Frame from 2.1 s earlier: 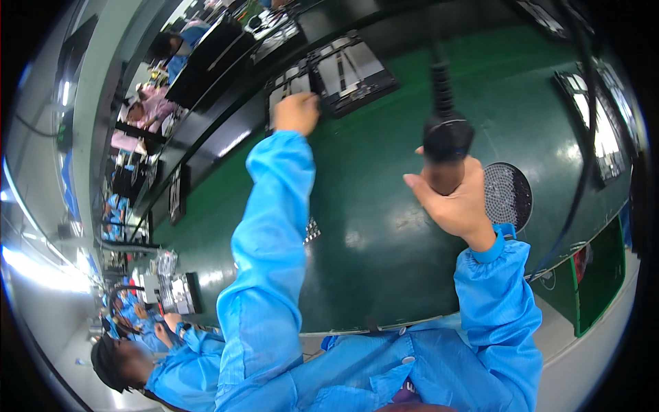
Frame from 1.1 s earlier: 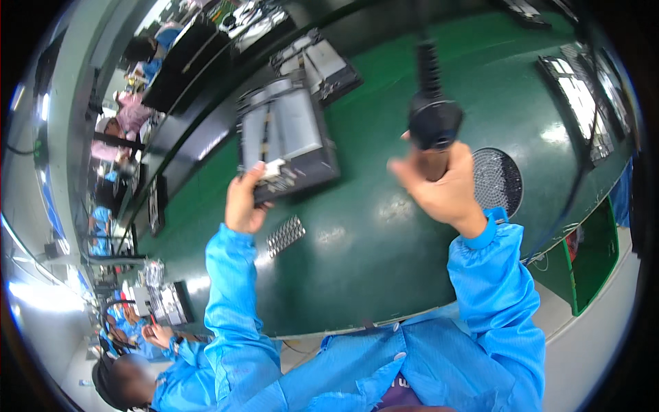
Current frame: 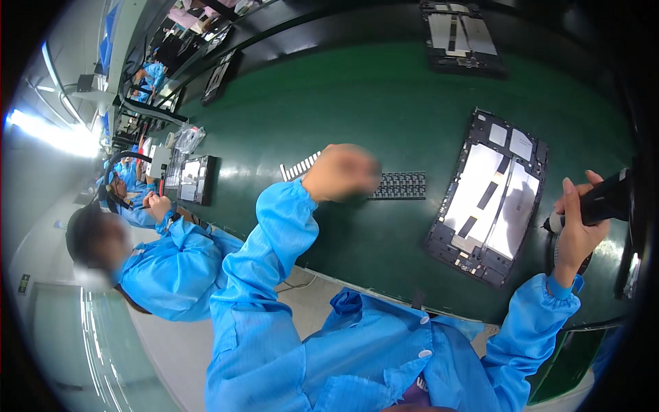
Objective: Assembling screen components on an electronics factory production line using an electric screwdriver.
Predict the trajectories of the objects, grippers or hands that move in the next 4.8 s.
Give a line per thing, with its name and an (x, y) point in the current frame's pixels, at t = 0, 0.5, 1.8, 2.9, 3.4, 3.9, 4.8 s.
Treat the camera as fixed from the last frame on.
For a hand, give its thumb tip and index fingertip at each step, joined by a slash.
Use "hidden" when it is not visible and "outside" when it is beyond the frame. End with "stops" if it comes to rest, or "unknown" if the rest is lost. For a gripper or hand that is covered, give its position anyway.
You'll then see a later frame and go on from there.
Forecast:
black electric screwdriver: (597, 203) (593, 205) (629, 212) (617, 209) (528, 100) (518, 95) (628, 209)
left hand: (376, 184)/(373, 176) (423, 221)/(422, 223) (488, 223)/(490, 215) (467, 157)/(462, 155) (469, 159)/(462, 158) (466, 158)/(461, 158) (470, 154)/(454, 143)
right hand: (568, 182)/(582, 169) (554, 188)/(575, 172) (602, 188)/(615, 184) (585, 176)/(608, 156) (466, 106)/(484, 86) (460, 104)/(477, 85) (599, 164)/(621, 153)

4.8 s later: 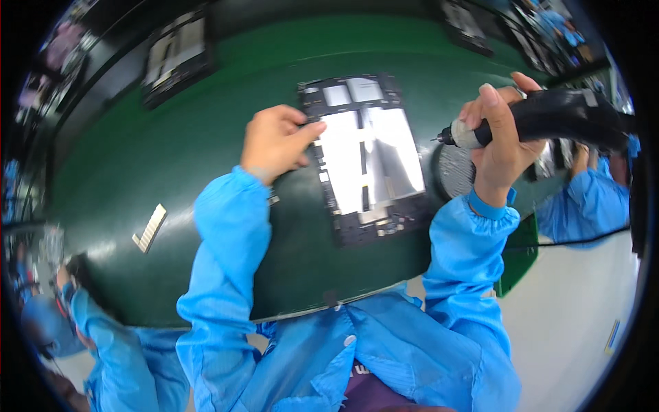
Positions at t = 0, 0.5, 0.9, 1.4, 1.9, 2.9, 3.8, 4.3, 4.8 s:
black electric screwdriver: (535, 117) (532, 116) (519, 108) (521, 111) (395, 35) (368, 46) (565, 104) (593, 125) (433, 106)
black and silver screen assembly: (366, 158) (366, 158) (366, 158) (366, 158) (366, 158) (366, 158) (369, 148) (288, 10) (267, 10)
left hand: (323, 127)/(301, 123) (314, 129)/(300, 128) (320, 126)/(308, 131) (310, 133)/(302, 139) (320, 138)/(318, 141) (321, 141)/(319, 146) (378, 236)/(384, 206) (268, 62)/(266, 47) (245, 59)/(243, 45)
right hand: (486, 87)/(509, 69) (493, 101)/(506, 97) (479, 95)/(493, 90) (479, 97)/(494, 92) (319, 63)/(340, 37) (294, 89)/(309, 58) (563, 71)/(569, 47) (558, 70)/(574, 62) (403, 116)/(419, 107)

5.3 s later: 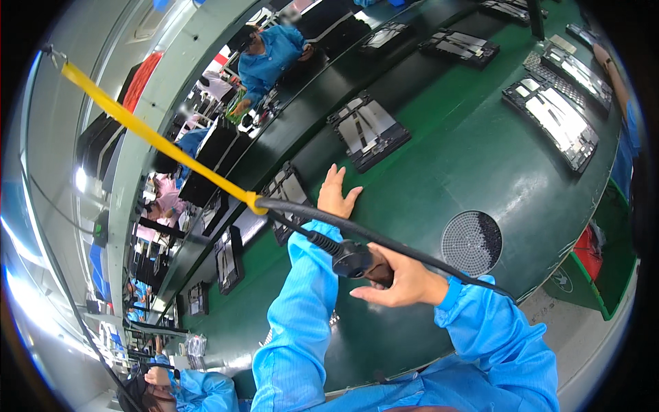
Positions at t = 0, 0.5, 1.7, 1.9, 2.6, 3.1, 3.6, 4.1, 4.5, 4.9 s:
black electric screwdriver: (362, 263) (358, 261) (431, 201) (442, 201) (456, 190) (452, 186) (473, 167) (465, 164) (458, 170) (477, 174)
black and silver screen assembly: (368, 130) (359, 128) (382, 280) stops
double-row strip of metal brackets: (334, 319) hidden (329, 320) (332, 319) (331, 324) (322, 320) stops
left hand: (357, 190)/(340, 168) (348, 168)/(343, 150) (326, 327)/(313, 318) (328, 328)/(316, 320) (320, 330)/(312, 325) (314, 326)/(308, 327) (391, 319)/(381, 322) (400, 316)/(394, 317) (386, 318)/(383, 316) (351, 289)/(353, 285)
right hand: (357, 294)/(358, 259) (356, 287)/(359, 255) (398, 228)/(407, 202) (405, 227)/(414, 201) (422, 208)/(429, 184) (408, 218)/(419, 173) (432, 191)/(444, 173) (429, 191)/(438, 174) (423, 195)/(433, 177) (437, 190)/(446, 163)

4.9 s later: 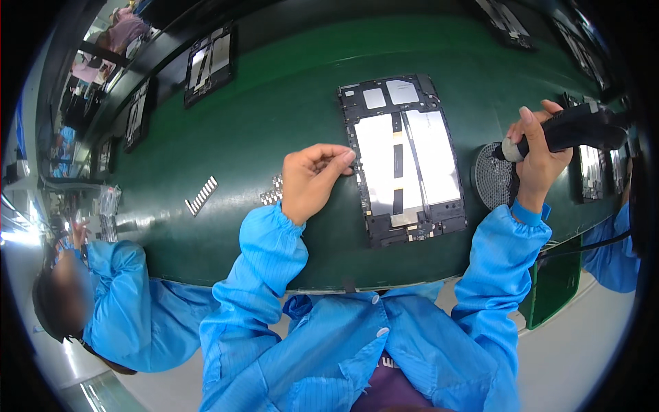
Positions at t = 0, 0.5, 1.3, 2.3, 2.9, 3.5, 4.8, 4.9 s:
black electric screwdriver: (564, 131) (541, 129) (378, 60) (569, 120) (561, 119) (562, 121) (379, 43) (376, 41)
left hand: (349, 155)/(349, 152) (357, 135)/(354, 131) (360, 135)/(356, 138) (356, 139)/(349, 139) (348, 136)/(340, 137) (344, 130)/(342, 132) (341, 128)/(340, 113) (336, 120)/(333, 107)
right hand: (524, 110)/(538, 97) (496, 103)/(518, 76) (324, 90)/(337, 74) (528, 94)/(551, 71) (512, 102)/(527, 95) (515, 102)/(532, 94) (329, 70)/(344, 47) (327, 72)/(343, 48)

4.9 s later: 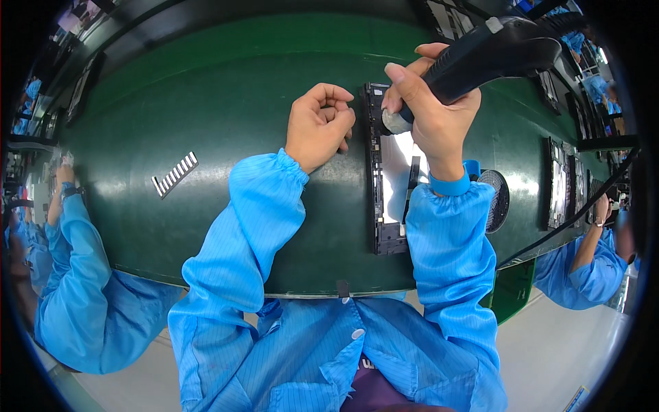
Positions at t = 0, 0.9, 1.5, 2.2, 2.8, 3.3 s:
black electric screwdriver: (466, 67) (501, 85) (543, 169) (516, 123) stops
black and silver screen assembly: (412, 170) (412, 170) (379, 121) (285, 5) stops
left hand: (354, 114)/(352, 100) (322, 93)/(320, 86) (383, 200)/(384, 165) (359, 322)/(368, 317) (402, 335)/(385, 334) (372, 286)/(379, 273)
right hand: (393, 69)/(413, 51) (428, 71)/(451, 49) (493, 156)/(515, 135) (413, 305)/(422, 300) (388, 289)/(387, 285) (381, 290)/(376, 280)

